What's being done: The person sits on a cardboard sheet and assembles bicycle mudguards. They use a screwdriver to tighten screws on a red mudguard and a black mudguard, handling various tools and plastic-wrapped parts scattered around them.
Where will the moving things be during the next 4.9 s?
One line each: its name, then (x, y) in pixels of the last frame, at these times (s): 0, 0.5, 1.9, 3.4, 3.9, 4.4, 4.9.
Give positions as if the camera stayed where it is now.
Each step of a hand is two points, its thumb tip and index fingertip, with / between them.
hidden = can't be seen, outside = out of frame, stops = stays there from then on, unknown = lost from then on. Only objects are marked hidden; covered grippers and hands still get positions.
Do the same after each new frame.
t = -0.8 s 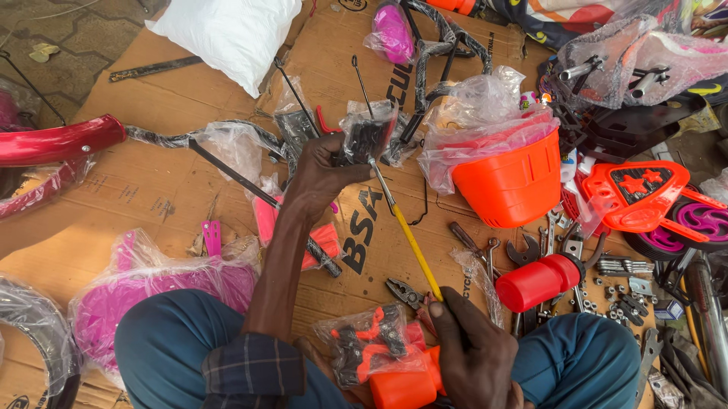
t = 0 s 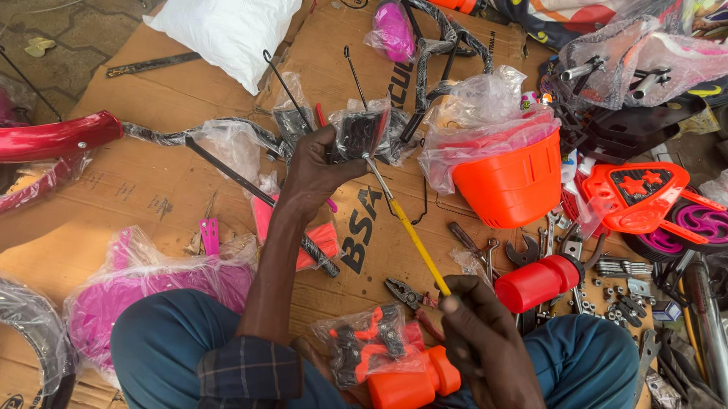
yellow-shaft screwdriver with green handle: (421, 250) (408, 251) (404, 257) (393, 268) (381, 271) stops
plastic-wrapped black mudguard with wire stays: (358, 134) (352, 141) (351, 142) outside outside outside outside
left hand: (368, 168)/(363, 146) (363, 179)/(354, 164) (362, 178)/(353, 164) (13, 152)/outside (98, 222)/(106, 208) (9, 242)/outside outside
right hand: (444, 298)/(440, 283) (431, 317)/(444, 293) (444, 297)/(419, 310) (415, 302)/(418, 293) (403, 302)/(407, 296) stops

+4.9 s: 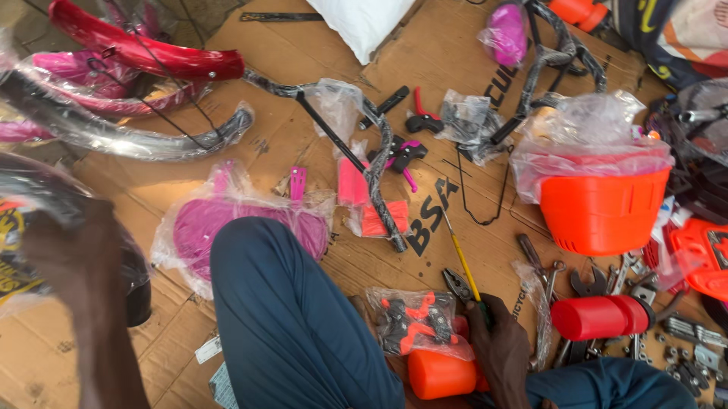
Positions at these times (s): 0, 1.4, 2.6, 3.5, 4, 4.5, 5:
yellow-shaft screwdriver with green handle: (466, 270) (582, 374) (700, 350) (644, 189) (587, 198) (570, 197) (615, 209)
plastic-wrapped black mudguard: (57, 199) (612, 287) (518, 243) (505, 234) (514, 237) (495, 229) (486, 223)
left hand: (102, 209)/(98, 213) (615, 306)/(581, 243) (519, 174)/(521, 194) (527, 171)/(510, 210) (540, 179)/(517, 218) (507, 158)/(507, 187) (489, 142)/(496, 158)
right hand: (474, 307)/(481, 303) (691, 243)/(668, 245) outside outside (704, 63)/(681, 100) (678, 79)/(702, 83) (723, 147)/outside

